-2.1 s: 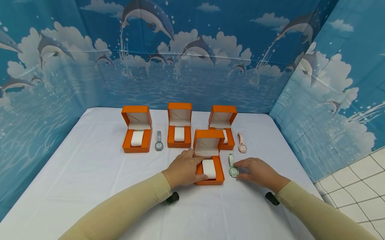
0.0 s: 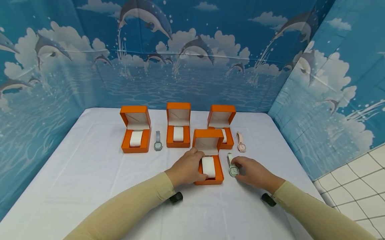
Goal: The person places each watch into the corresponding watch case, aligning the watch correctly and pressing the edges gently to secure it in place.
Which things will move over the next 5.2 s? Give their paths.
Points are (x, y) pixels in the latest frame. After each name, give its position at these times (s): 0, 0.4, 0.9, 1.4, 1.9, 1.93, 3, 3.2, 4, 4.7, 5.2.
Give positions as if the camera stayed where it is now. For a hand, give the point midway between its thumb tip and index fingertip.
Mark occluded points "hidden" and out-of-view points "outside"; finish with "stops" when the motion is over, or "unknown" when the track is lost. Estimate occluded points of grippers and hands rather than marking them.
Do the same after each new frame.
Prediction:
pale green wristwatch: (233, 171) (233, 171) (234, 169) (235, 166) (236, 160) (236, 160) (224, 157) (222, 157) (219, 156) stops
white watch cushion: (209, 167) (208, 166) (208, 166) (208, 163) (209, 159) (209, 159) (214, 157) (213, 156) (210, 155) stops
left hand: (212, 167) (212, 167) (212, 166) (212, 164) (212, 159) (213, 159) (217, 156) (216, 155) (213, 154) stops
right hand: (239, 172) (238, 172) (239, 170) (240, 167) (241, 160) (241, 160) (229, 157) (228, 157) (224, 154) stops

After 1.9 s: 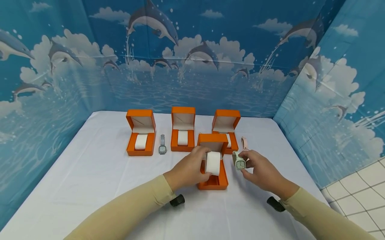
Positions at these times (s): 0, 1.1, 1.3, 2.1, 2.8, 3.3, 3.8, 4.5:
pale green wristwatch: (240, 165) (229, 161) (227, 161) (224, 160) stops
right hand: (245, 165) (234, 161) (232, 161) (228, 158) stops

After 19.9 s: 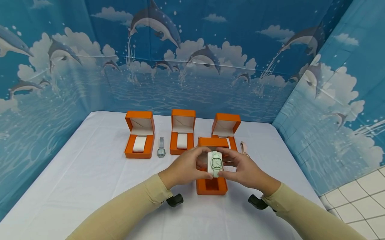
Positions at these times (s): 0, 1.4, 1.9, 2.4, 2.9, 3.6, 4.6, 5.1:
pale green wristwatch: (217, 163) (214, 169) (214, 170) (214, 171) stops
white watch cushion: (214, 164) (212, 170) (212, 171) (212, 172) (212, 172) (212, 173) (212, 175) (211, 176)
left hand: (219, 164) (216, 170) (215, 172) (215, 172) (216, 173) (215, 174) (215, 177) (214, 177)
right hand: (222, 161) (221, 171) (221, 172) (221, 173) (221, 173) (221, 174) (221, 176) (220, 178)

